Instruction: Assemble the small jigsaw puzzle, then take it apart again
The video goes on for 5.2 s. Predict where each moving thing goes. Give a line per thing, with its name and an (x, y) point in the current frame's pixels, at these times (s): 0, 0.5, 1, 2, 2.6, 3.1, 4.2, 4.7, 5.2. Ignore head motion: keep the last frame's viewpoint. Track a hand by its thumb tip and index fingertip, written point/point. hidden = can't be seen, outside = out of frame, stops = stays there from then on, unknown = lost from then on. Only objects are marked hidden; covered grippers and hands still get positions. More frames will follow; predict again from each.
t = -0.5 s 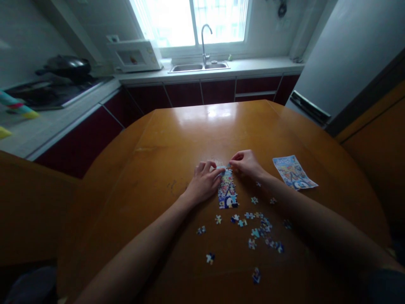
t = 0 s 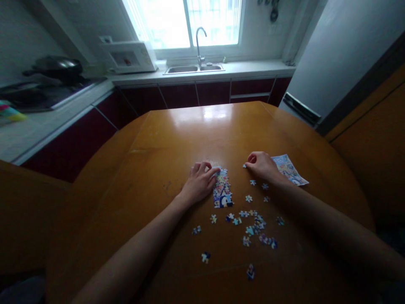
pale blue patterned puzzle piece: (252, 182) (250, 182) (222, 167) (226, 161) (222, 167) stops
left hand: (215, 178)/(220, 170) (215, 177)/(220, 170) (215, 178)/(220, 171) (215, 178)/(220, 170) (214, 176)/(218, 167) (216, 181)/(220, 175) (222, 191)/(228, 197) (221, 185)/(223, 190) (222, 184)/(223, 190)
right hand: (246, 163)/(247, 164) (251, 183)/(252, 183) (224, 166)/(222, 166) (228, 158)/(223, 160) (228, 166)/(223, 170) (255, 171)/(249, 172) (251, 195)/(247, 197) (232, 234)/(230, 242) (210, 258)/(212, 258)

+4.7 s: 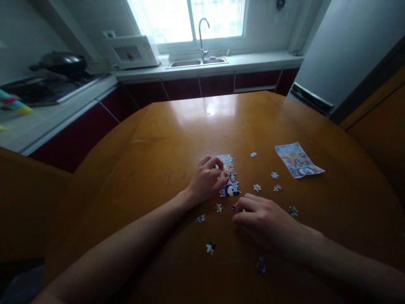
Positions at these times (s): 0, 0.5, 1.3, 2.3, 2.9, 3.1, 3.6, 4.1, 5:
cream and navy puzzle piece: (211, 247) (210, 250) (247, 185) (240, 191) stops
left hand: (226, 172)/(228, 178) (227, 172)/(228, 178) (229, 186)/(233, 192) (233, 191)/(238, 193) (223, 171)/(230, 168) (217, 164)/(222, 160) (204, 179)/(210, 175) (199, 186)/(205, 178) (200, 184)/(205, 177)
right hand: (239, 223)/(237, 232) (215, 249)/(217, 249) (250, 184)/(245, 185) (244, 182)/(242, 180) (262, 169)/(255, 167) (262, 169)/(255, 168) (262, 168)/(253, 165) (264, 171)/(257, 162) (273, 173)/(267, 163)

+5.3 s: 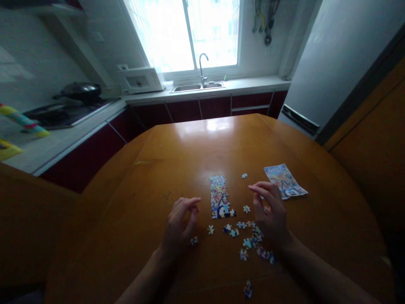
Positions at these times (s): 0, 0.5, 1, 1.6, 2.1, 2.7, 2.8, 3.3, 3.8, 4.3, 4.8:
navy and light blue puzzle piece: (227, 228) (227, 228) (228, 228) (226, 211) (230, 201) (228, 205) stops
left hand: (194, 209)/(200, 202) (204, 211)/(210, 207) (224, 229)/(228, 227) (224, 210)/(223, 213) (223, 209)/(228, 208) (227, 218)/(233, 217) (227, 218)/(233, 217) (227, 219)/(232, 218) (221, 209)/(226, 207) (224, 215)/(231, 211) (213, 199)/(218, 194)
right hand: (257, 195)/(250, 189) (264, 191)/(257, 186) (257, 192)/(249, 190) (229, 214)/(228, 215) (234, 201)/(231, 204) (236, 206)/(233, 211) (236, 206)/(232, 211) (235, 207)/(235, 212) (244, 192)/(237, 196) (237, 208)/(234, 214) (257, 180)/(249, 180)

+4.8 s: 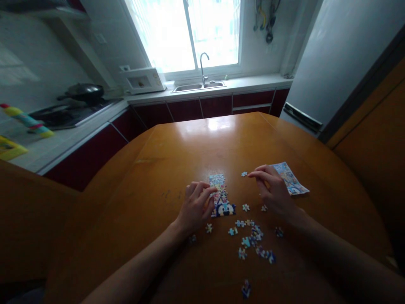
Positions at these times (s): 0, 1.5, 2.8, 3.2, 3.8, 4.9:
light blue puzzle piece: (244, 174) (246, 185) (248, 186) (248, 186) (248, 186) hidden
dark blue puzzle piece: (271, 257) (271, 257) (271, 257) (268, 253) (249, 198) (234, 196)
left hand: (212, 197)/(217, 192) (210, 188)/(213, 189) (207, 184)/(212, 185) (208, 184)/(212, 185) (211, 188)/(216, 189) (221, 207)/(229, 206)
right hand: (257, 177)/(248, 178) (250, 186)/(248, 189) (274, 232)/(276, 243) (270, 253)/(268, 256) (250, 199)/(247, 198) (235, 195)/(235, 197)

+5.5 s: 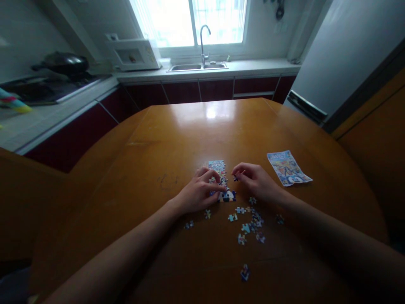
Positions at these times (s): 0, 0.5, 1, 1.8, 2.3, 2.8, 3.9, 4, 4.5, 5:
dark blue puzzle piece: (236, 177) (234, 180) (231, 186) stops
left hand: (220, 193)/(228, 192) (219, 194)/(228, 193) (220, 195)/(229, 193) (220, 194)/(228, 192) (221, 195)/(228, 191) (215, 180)/(219, 178) (205, 175)/(213, 173) stops
right hand: (235, 175)/(232, 177) (234, 178)/(228, 179) (232, 186)/(228, 187) (232, 187)/(228, 189) (232, 188)/(230, 192) (235, 186)/(231, 191) (262, 153)/(255, 153) (265, 151)/(259, 149) (262, 155)/(259, 153) (264, 220)/(268, 225)

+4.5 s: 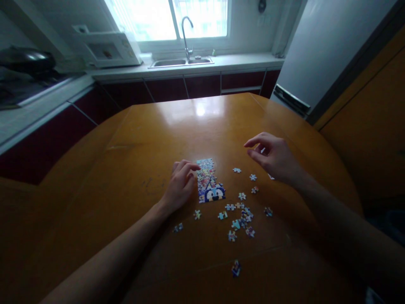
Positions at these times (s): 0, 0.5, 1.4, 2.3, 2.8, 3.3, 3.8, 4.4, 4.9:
multicolored puzzle piece: (248, 215) (249, 214) (235, 190) (217, 180) stops
left hand: (192, 174)/(199, 172) (194, 173)/(200, 172) (204, 182)/(209, 182) (208, 187)/(214, 186) (210, 189)/(216, 185) (211, 191)/(216, 186) (211, 191)/(218, 185) (207, 183)/(212, 180) (211, 190)/(216, 185)
right hand: (247, 151)/(245, 149) (253, 215)/(257, 219) (238, 192)/(236, 190) (219, 179)/(217, 183) (219, 179)/(220, 182) (224, 180)/(220, 186) (224, 182)/(219, 187) (225, 180)/(221, 187) (229, 171)/(222, 178)

